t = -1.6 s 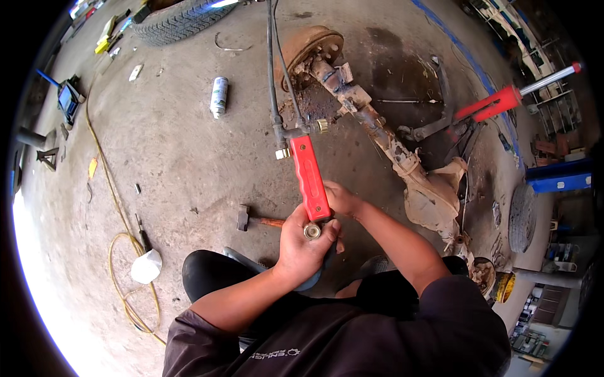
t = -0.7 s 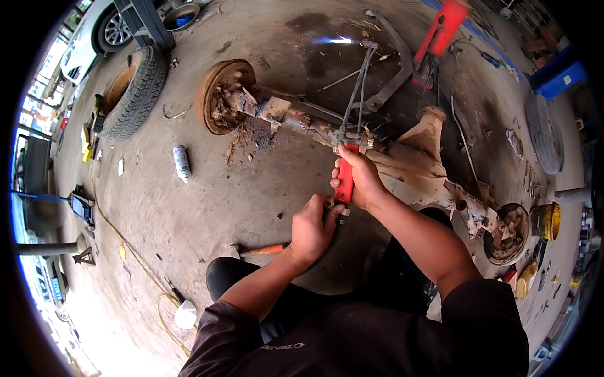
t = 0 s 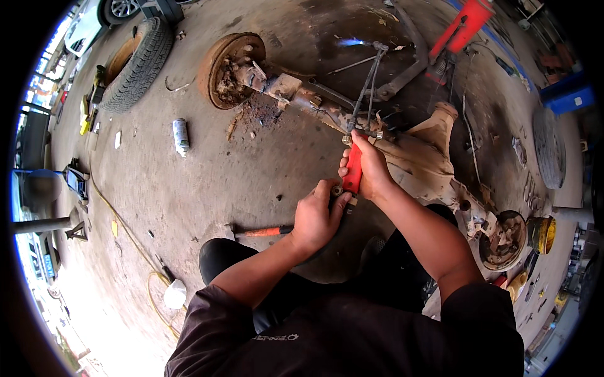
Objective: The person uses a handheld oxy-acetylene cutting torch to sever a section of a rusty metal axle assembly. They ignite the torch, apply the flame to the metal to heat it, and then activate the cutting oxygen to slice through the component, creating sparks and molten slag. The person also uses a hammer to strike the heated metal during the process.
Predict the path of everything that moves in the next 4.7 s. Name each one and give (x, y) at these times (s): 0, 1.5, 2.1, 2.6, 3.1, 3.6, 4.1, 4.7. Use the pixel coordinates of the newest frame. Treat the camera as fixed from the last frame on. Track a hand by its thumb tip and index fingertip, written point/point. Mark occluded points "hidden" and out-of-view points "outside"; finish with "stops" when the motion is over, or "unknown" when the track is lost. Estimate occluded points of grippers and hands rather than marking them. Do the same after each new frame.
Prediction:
red-handled cutting torch: (355, 156) (351, 163) (334, 174) (312, 190) (306, 190) (303, 191) (293, 202) (276, 209)
left hand: (348, 196)/(335, 184) (350, 202)/(332, 186) (327, 199)/(308, 187) (329, 152)/(323, 137) (324, 154)/(316, 150) (322, 159)/(313, 155) (310, 168)/(306, 161) (296, 176)/(296, 169)
right hand: (356, 131)/(351, 144) (342, 136)/(342, 145) (325, 145)/(323, 161) (309, 165)/(307, 178) (301, 169)/(299, 179) (299, 175)/(296, 181) (289, 179)/(286, 184) (270, 183)/(270, 190)

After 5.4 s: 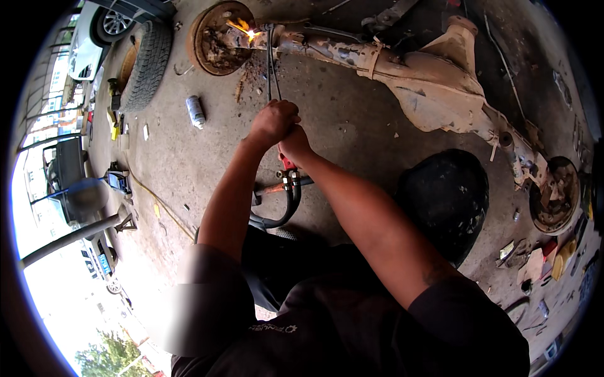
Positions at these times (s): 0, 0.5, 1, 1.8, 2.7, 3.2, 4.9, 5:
red-handled cutting torch: (285, 160) (287, 160) (289, 160) (293, 158) (303, 154) stops
left hand: (297, 120)/(294, 115) (297, 119)/(295, 112) (299, 120)/(295, 112) (303, 118)/(297, 112) (310, 115)/(305, 107) stops
right hand: (278, 135)/(276, 143) (279, 133)/(277, 138) (281, 130)/(281, 133) (284, 130)/(284, 133) (292, 126)/(291, 126) (295, 123)/(297, 127) (291, 127)/(290, 128) (293, 126)/(292, 127)

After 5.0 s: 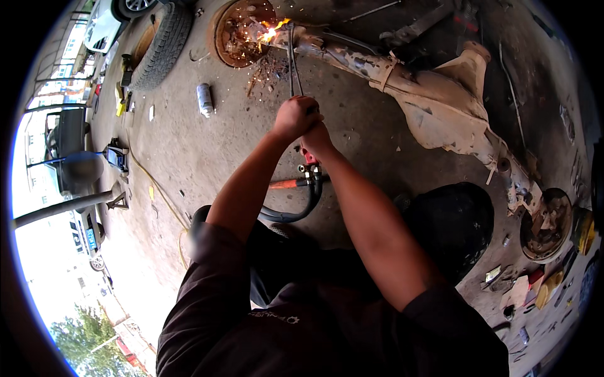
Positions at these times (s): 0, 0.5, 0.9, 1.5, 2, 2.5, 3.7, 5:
red-handled cutting torch: (308, 156) (320, 153) (326, 149) (329, 157) (302, 162) (220, 129) (117, 164) (112, 178)
orange-handled hammer: (284, 184) (284, 184) (284, 184) (284, 184) (284, 184) (284, 184) (277, 165) outside
left hand: (320, 118)/(316, 109) (330, 114)/(324, 105) (333, 112)/(328, 103) (334, 113)/(328, 109) (293, 120)/(291, 113) (252, 163)/(254, 153) (133, 159)/(140, 164) (137, 195)/(145, 197)
right hand: (300, 127)/(298, 127) (310, 124)/(311, 126) (315, 125)/(313, 126) (314, 122)/(316, 127) (282, 133)/(289, 141) (199, 112)/(213, 123) (289, 171)/(291, 167) outside

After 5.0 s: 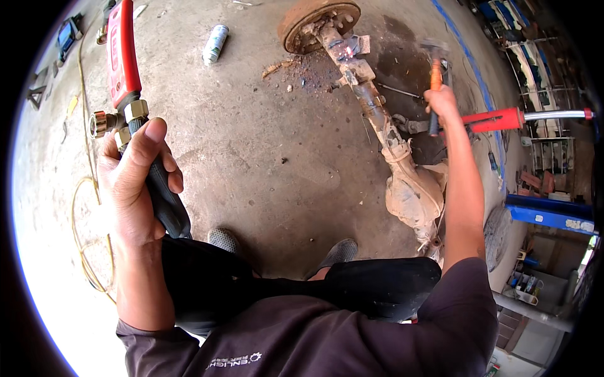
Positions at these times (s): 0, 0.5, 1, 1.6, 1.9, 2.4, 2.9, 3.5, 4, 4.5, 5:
red-handled cutting torch: (123, 42) (179, 7) (182, 14) outside (211, 12) (212, 7) (193, 13) outside (221, 22) outside (224, 17)
orange-handled hammer: (436, 77) (332, 90) (404, 75) (235, 133) (347, 85) (313, 96) (387, 71) (216, 136) (471, 90) (252, 106) (426, 63)
left hand: (156, 120)/(156, 132) (207, 88)/(197, 105) (209, 98)/(198, 111) (244, 77)/(228, 92) (236, 103)/(217, 118) (237, 91)/(221, 103) (214, 110)/(198, 124) (248, 92)/(232, 106) (242, 123)/(227, 136) (265, 98)/(247, 116) (249, 130)/(230, 141)
right hand: (426, 95)/(429, 93) (342, 115)/(345, 111) (395, 93)/(398, 92) (263, 151)/(264, 147) (352, 109)/(355, 107) (324, 121)/(327, 117) (381, 91)/(386, 90) (241, 151)/(244, 147) (457, 101)/(459, 103) (279, 121)/(285, 110) (418, 83)/(423, 84)

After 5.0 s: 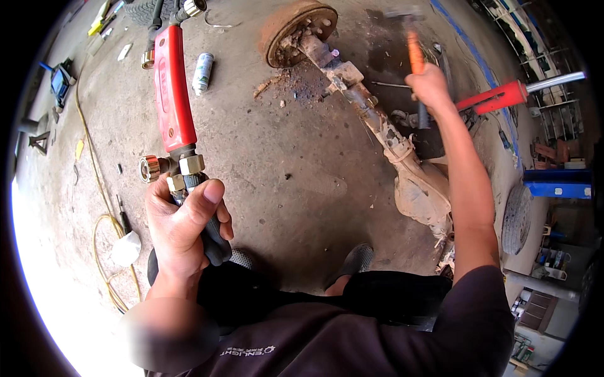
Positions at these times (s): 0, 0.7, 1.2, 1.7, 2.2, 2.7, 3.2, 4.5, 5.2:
red-handled cutting torch: (173, 80) (157, 81) (148, 74) (109, 92) (105, 111) (83, 193) (89, 254) (366, 168) (378, 151)
orange-handled hammer: (415, 55) (238, 174) (455, 58) (327, 72) (343, 79) hidden (290, 160) (313, 183) (313, 183)
left hand: (215, 180)/(207, 187) (215, 179)/(208, 188) (189, 153)/(185, 161) (157, 181)/(163, 196) (171, 234)/(176, 242) (175, 292)/(184, 301) (210, 359)/(208, 344) (378, 232)/(368, 231) (396, 196)/(370, 193)
right hand: (408, 78)/(414, 78) (253, 189)/(252, 182) (445, 76)/(449, 80) (324, 91)/(325, 88) (344, 104)/(346, 101) unknown

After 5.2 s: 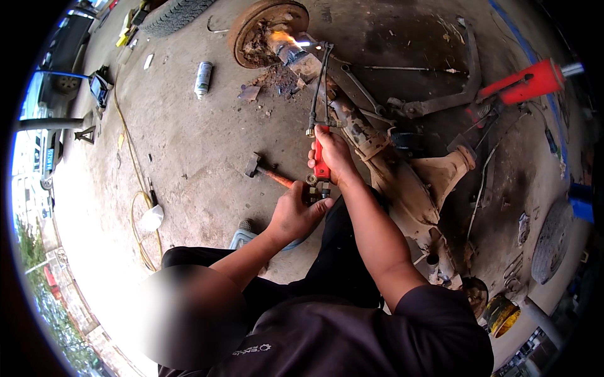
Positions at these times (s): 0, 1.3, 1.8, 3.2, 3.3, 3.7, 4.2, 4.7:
red-handled cutting torch: (321, 151) (373, 185) (351, 175) (357, 178) (355, 177) (339, 165) (315, 160) (310, 159)
left hand: (330, 202)/(310, 195) (338, 234)/(338, 204) (332, 214)/(329, 193) (337, 216)/(335, 187) (337, 217)/(335, 186) (311, 140)/(302, 125) (327, 128)/(323, 113) (329, 127)/(322, 121)
right hand: (319, 125)/(314, 137) (387, 155)/(379, 164) (361, 143)/(355, 154) (365, 148)/(362, 157) (365, 147)/(361, 156) (339, 131)/(337, 145) (313, 130)/(311, 138) (307, 134)/(304, 141)

